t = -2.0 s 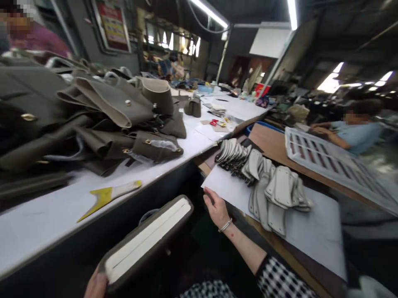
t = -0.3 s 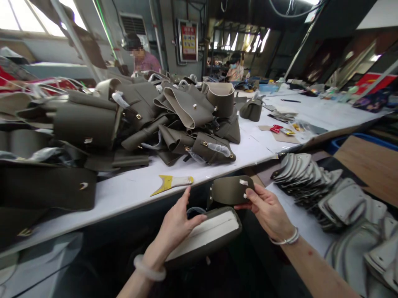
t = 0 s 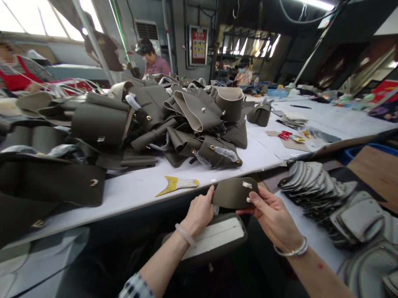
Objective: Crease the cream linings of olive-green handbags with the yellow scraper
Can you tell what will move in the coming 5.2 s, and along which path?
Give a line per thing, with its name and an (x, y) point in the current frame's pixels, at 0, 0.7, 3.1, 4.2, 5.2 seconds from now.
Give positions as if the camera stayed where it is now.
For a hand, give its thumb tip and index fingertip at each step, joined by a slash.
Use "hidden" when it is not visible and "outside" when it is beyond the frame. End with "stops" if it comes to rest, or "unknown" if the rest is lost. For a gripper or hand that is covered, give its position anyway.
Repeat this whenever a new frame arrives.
olive-green handbag with wrapped handle: (208, 243) (208, 243) (208, 243) (204, 235) (204, 231)
olive base panel with four wrapped studs: (235, 193) (228, 178) (213, 238) (207, 236) (206, 236)
cream-backed oblong base panel: (215, 210) (189, 183) (155, 173) stops
left hand: (211, 205)/(213, 185) (176, 184)/(174, 169) (164, 245)/(174, 233) (167, 241)/(161, 260) (166, 240)/(158, 262)
right hand: (252, 191)/(247, 186) (257, 180)/(261, 177) (245, 219)/(246, 209) (237, 220)/(243, 229) (237, 221)/(242, 230)

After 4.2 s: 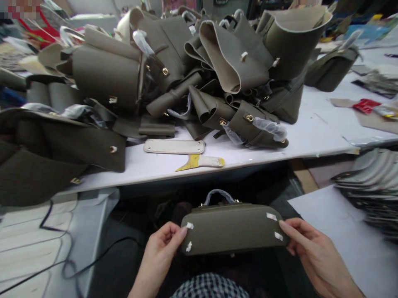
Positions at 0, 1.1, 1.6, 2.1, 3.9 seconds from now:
olive-green handbag with wrapped handle: (230, 227) (229, 221) (225, 221) (225, 220) (226, 226)
olive base panel with four wrapped studs: (234, 230) (233, 229) (225, 232) stops
right hand: (279, 221)/(282, 230) (276, 220)/(279, 230) (277, 216)/(284, 229) (277, 216)/(284, 229) (275, 216)/(275, 210)

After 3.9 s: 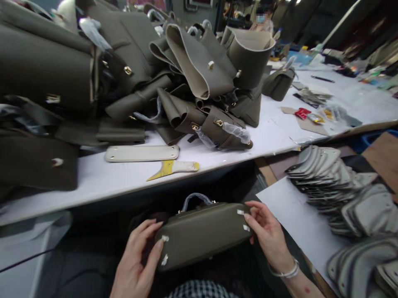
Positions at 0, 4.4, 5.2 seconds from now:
olive-green handbag with wrapped handle: (202, 233) (197, 242) outside
olive base panel with four wrapped studs: (204, 237) (165, 235) outside
right hand: (245, 213)/(245, 207) (252, 224)/(242, 195) (67, 234)/(60, 256)

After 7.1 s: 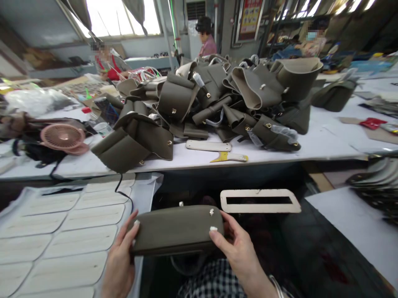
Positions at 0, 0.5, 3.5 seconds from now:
olive-green handbag with wrapped handle: (178, 233) (203, 246) hidden
olive base panel with four wrapped studs: (178, 230) (207, 254) hidden

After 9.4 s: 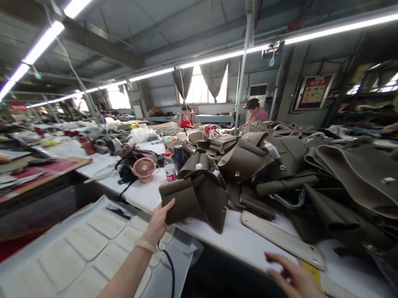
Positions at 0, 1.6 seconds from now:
left hand: (177, 198)/(175, 197) (118, 179)/(102, 176)
right hand: (268, 268)/(262, 257) (217, 217)/(204, 212)

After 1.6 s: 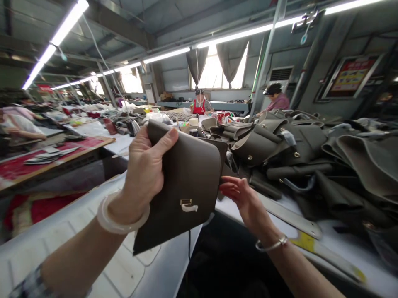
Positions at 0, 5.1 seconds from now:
olive-green open-bottomed handbag shell: (182, 186) outside
left hand: (182, 134)/(169, 132) outside
right hand: (236, 180)/(223, 179) outside

